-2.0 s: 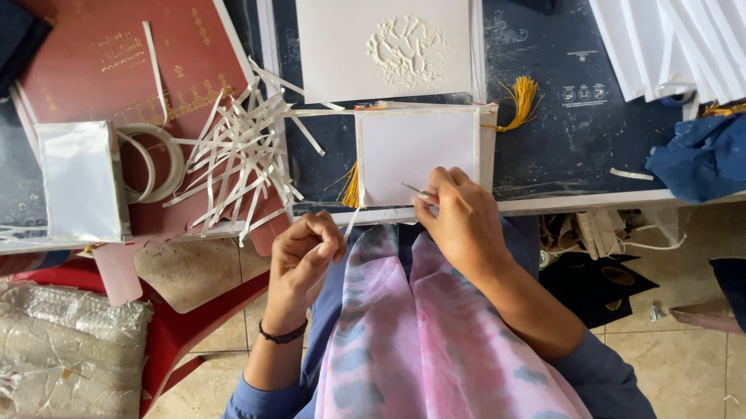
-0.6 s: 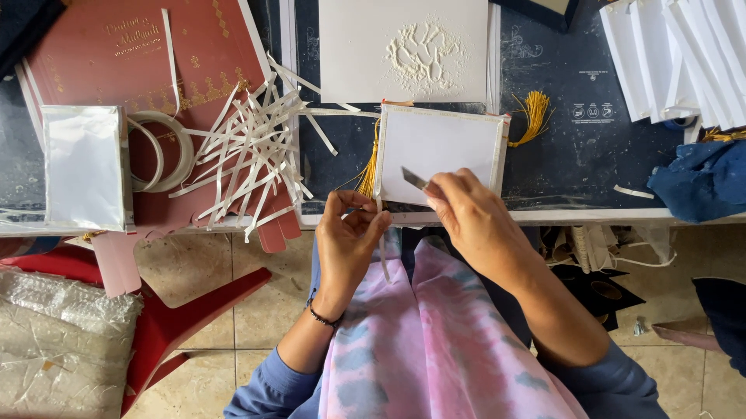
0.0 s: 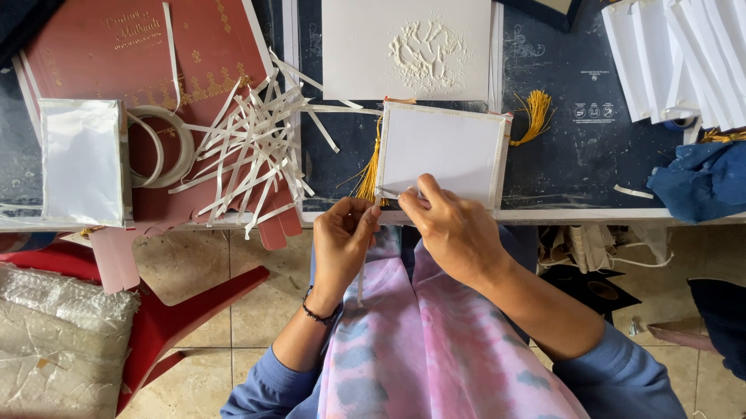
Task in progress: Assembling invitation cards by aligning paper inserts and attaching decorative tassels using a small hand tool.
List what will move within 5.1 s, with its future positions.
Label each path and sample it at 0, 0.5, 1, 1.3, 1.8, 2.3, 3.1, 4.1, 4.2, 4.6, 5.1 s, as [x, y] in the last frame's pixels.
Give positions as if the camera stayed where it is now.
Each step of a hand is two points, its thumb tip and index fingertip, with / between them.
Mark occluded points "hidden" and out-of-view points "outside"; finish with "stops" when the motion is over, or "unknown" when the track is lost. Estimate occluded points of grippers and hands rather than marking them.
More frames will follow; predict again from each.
pink utility knife: [410, 199] [400, 197] [474, 206] [577, 154] [578, 166] stops
white tape backing strip: [365, 258] [316, 180] hidden hidden hidden hidden hidden hidden hidden hidden hidden
left hand: [378, 207]/[376, 214] [310, 193]/[312, 200] [273, 158]/[268, 129] [396, 207]/[381, 165] [404, 203]/[387, 170] [399, 208]/[380, 174] [390, 202]/[387, 182] [388, 201]/[388, 182] stops
right hand: [419, 205]/[415, 201] [418, 207]/[410, 211] [468, 207]/[458, 199] [564, 157]/[572, 140] [484, 120]/[496, 81] [399, 100]/[421, 67] [407, 235]/[393, 192] [432, 231]/[418, 196] [436, 232]/[424, 196] [468, 148]/[473, 106] [417, 108]/[433, 69]

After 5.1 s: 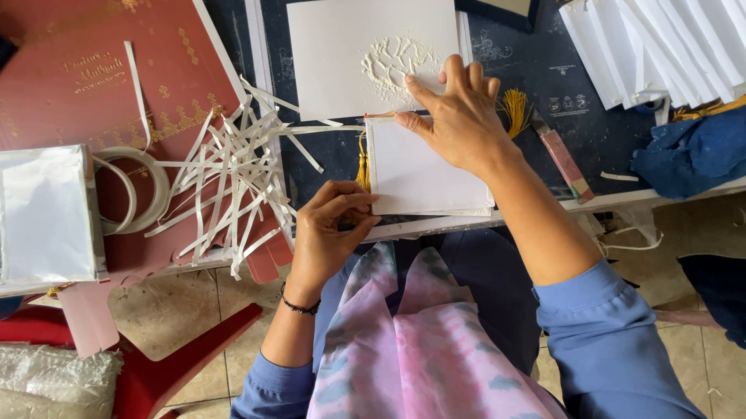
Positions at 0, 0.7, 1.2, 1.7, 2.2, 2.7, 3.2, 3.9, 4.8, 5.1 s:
left hand: [376, 218]/[377, 199] [380, 214]/[380, 203] [379, 215]/[380, 203] [380, 215]/[380, 204] [379, 214]/[381, 204] [379, 214]/[381, 204] [381, 217]/[381, 206] [383, 215]/[383, 203] [381, 215]/[380, 190] [379, 211]/[378, 182]
right hand: [398, 120]/[409, 82] [453, 230]/[428, 205] [425, 233]/[416, 206] [494, 227]/[500, 197] [415, 131]/[424, 88] [441, 111]/[443, 88] [517, 230]/[491, 198] [498, 228]/[483, 195] [486, 235]/[478, 197] [404, 245]/[380, 209]

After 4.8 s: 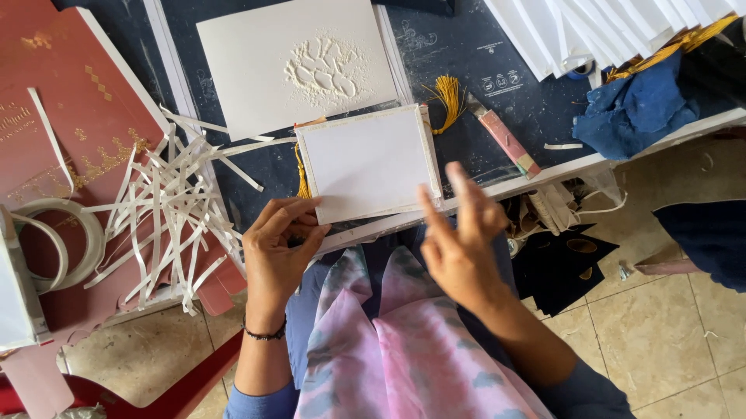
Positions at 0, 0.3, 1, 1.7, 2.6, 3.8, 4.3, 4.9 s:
pink utility knife: [504, 137] [504, 137] [504, 137] [504, 137] [504, 137] [501, 151] [465, 216] [458, 218]
white card with gold tassel: [367, 163] [368, 162] [368, 163] [369, 153] outside hidden hidden hidden
white card with gold tassel: hidden hidden hidden [405, 200] [372, 168] [381, 168] stops
left hand: [324, 226]/[317, 201] [322, 223]/[314, 194] [327, 225]/[309, 195] [336, 223]/[317, 192] [337, 223]/[321, 189] [344, 222]/[328, 198] [409, 206]/[412, 194] [427, 207]/[430, 198]
right hand: [436, 228]/[417, 192] [357, 251]/[320, 221] [440, 189]/[436, 174] [430, 146]/[432, 154] outside [494, 156]/[493, 132] [468, 229]/[453, 199] [462, 231]/[443, 199]

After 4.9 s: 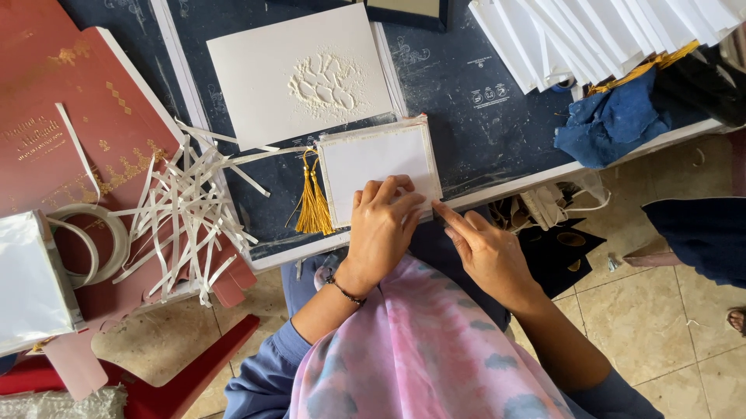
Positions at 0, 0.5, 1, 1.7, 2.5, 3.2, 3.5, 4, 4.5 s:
pink utility knife: [446, 221] [447, 221] [446, 220] [448, 219] [471, 200] [452, 215] [452, 215] [443, 205] [443, 199]
white tape backing strip: hidden hidden hidden hidden hidden hidden [408, 214] [367, 223] [293, 239]
left hand: [419, 211]/[421, 203] [419, 211]/[421, 203] [419, 211]/[421, 203] [420, 209]/[424, 206] [427, 216]/[420, 210] [428, 212]/[422, 214] [425, 209]/[420, 211] [351, 216]/[351, 215] [247, 249]/[251, 253]
right hand: [450, 232]/[433, 204] [451, 232]/[435, 204] [449, 232]/[434, 204] [452, 228]/[435, 205] [454, 206]/[448, 201] [457, 220]/[450, 216] [456, 222]/[450, 221] [428, 200]/[429, 194] [429, 200]/[430, 192]

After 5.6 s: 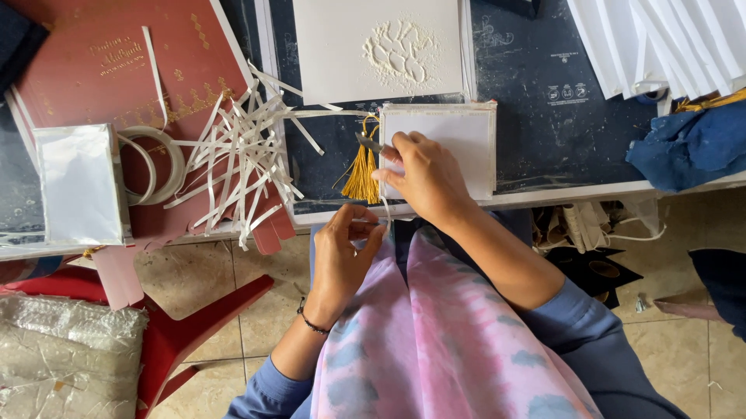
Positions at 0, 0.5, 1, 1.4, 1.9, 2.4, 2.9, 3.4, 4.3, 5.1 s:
pink utility knife: [389, 152] [402, 184] [395, 200] [395, 202] [401, 195] [557, 136] [563, 141] stops
white tape backing strip: [387, 212] [384, 215] [385, 213] [321, 249] [158, 252] hidden hidden hidden hidden hidden
left hand: [380, 229]/[372, 222] [383, 234]/[375, 231] [369, 228]/[351, 254] [343, 229]/[335, 254] [161, 214]/[180, 232] [309, 191]/[288, 158] [399, 201]/[390, 163] [408, 198]/[393, 167] [403, 200]/[393, 171] [395, 196]/[395, 169]
right hand: [377, 174]/[399, 163] [404, 185]/[408, 188] [407, 205]/[423, 204] [418, 206]/[424, 207] [409, 200]/[422, 200] [545, 148]/[556, 129] [489, 181]/[499, 160] [466, 127]/[482, 90] [468, 145]/[442, 134] [425, 225]/[400, 192]

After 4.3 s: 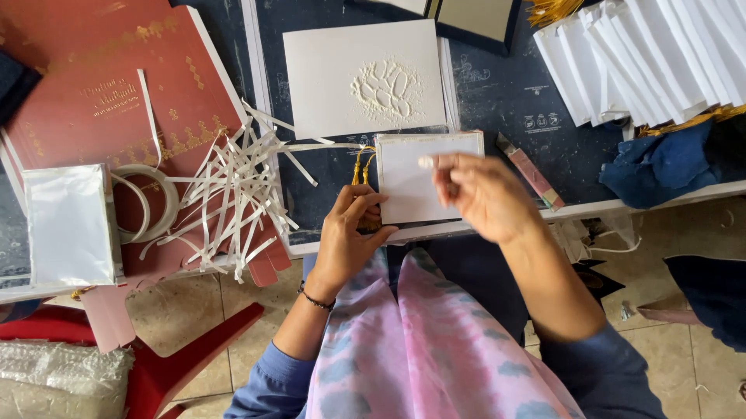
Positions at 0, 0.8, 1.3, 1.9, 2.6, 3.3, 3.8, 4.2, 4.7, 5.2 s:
right hand: [454, 174]/[429, 164] [417, 250]/[392, 220] [462, 249]/[457, 213] [485, 177]/[489, 195] [376, 138]/[391, 107] [453, 234]/[436, 210] [423, 237]/[405, 216] [496, 236]/[490, 207] [474, 184]/[470, 153] [408, 135]/[414, 115]

